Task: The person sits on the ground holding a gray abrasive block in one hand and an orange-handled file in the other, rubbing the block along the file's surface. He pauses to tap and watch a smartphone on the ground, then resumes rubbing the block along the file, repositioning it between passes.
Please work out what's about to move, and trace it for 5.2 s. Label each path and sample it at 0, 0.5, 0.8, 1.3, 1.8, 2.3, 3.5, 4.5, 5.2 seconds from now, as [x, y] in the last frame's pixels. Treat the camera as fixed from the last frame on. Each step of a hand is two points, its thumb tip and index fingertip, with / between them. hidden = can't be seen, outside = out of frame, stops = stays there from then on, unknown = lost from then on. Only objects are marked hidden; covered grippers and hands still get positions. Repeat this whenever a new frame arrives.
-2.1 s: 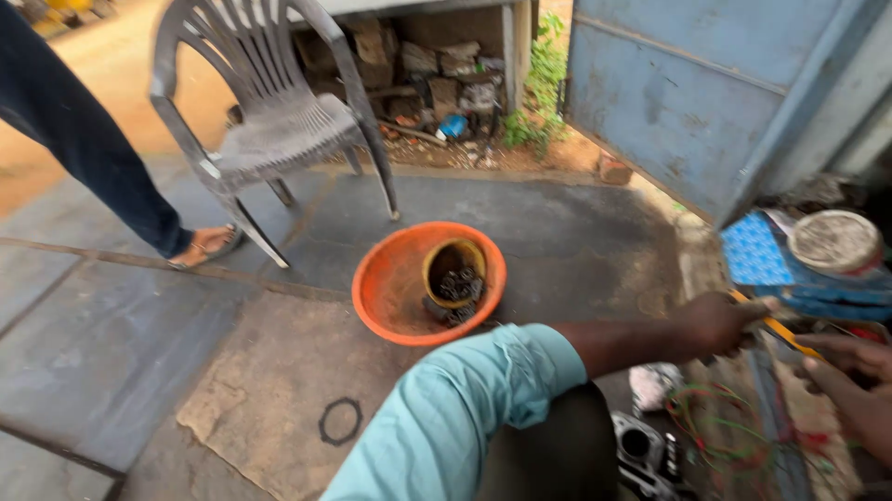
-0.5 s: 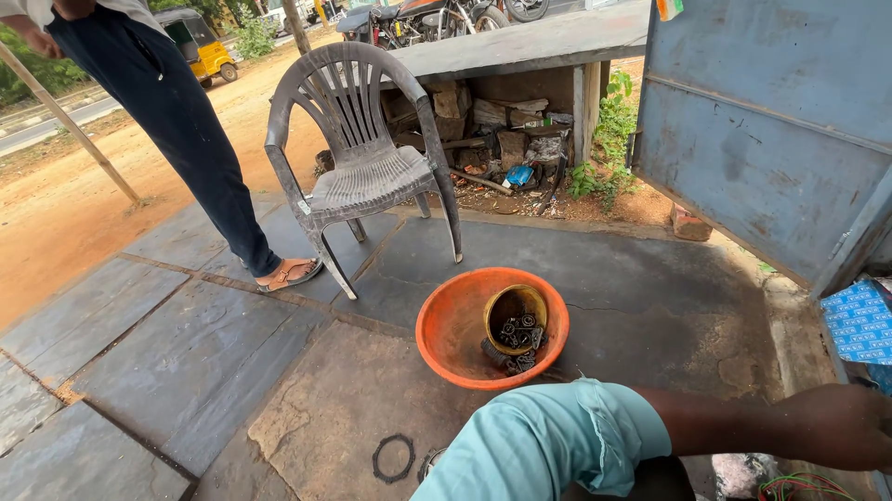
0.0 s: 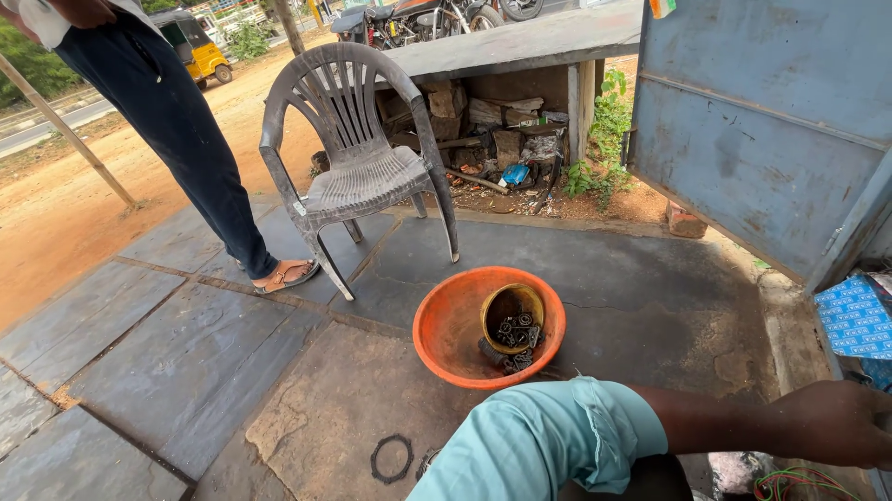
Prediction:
gray abrasive block: hidden outside [782, 328] [884, 436] outside outside outside stops
thin orange-handled file: hidden hidden [837, 403] outside outside outside outside outside outside
left hand: outside/[890, 439] outside [798, 354]/[776, 345] outside outside outside outside outside outside

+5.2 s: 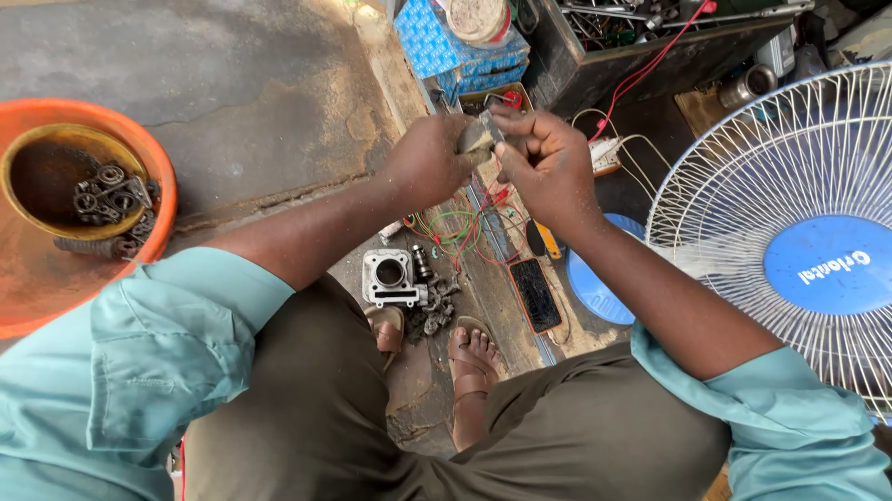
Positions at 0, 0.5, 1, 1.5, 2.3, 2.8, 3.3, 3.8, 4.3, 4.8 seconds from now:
right hand: [499, 152]/[497, 134] [499, 148]/[498, 122] [497, 148]/[495, 128] [499, 143]/[495, 116] [501, 146]/[497, 119] [501, 144]/[499, 118] [501, 143]/[499, 116] [498, 154]/[497, 128] [496, 155]/[493, 131] [498, 150]/[496, 122]

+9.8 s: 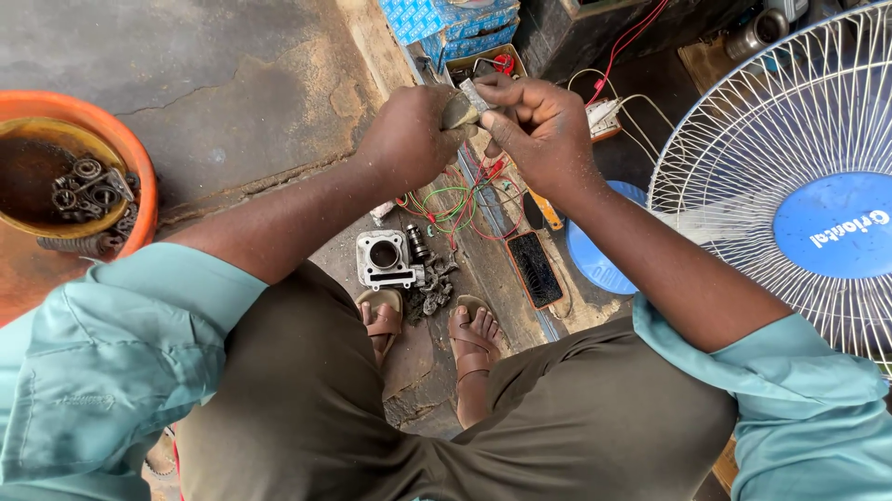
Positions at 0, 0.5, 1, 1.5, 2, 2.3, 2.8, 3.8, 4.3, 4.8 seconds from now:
right hand: [487, 117]/[479, 93] [491, 108]/[486, 83] [484, 117]/[478, 91] [487, 112]/[483, 89] [484, 116]/[481, 91] [485, 116]/[479, 88] [486, 115]/[482, 89] [486, 113]/[482, 86] [488, 115]/[481, 95] [500, 97]/[496, 73]

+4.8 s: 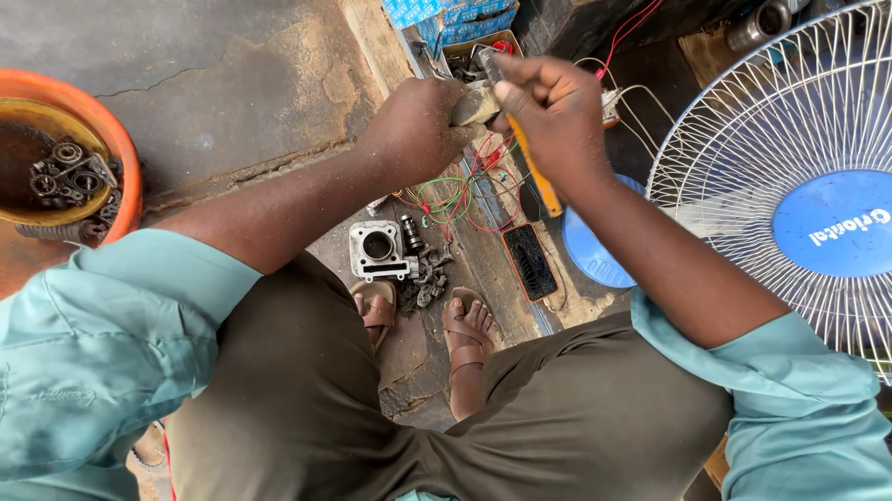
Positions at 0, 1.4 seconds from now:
gray abrasive block: [474, 107] [504, 249]
thin orange-handled file: [520, 135] [532, 238]
left hand: [477, 134]/[466, 121] [518, 263]/[513, 229]
right hand: [501, 87]/[496, 63] [520, 293]/[547, 231]

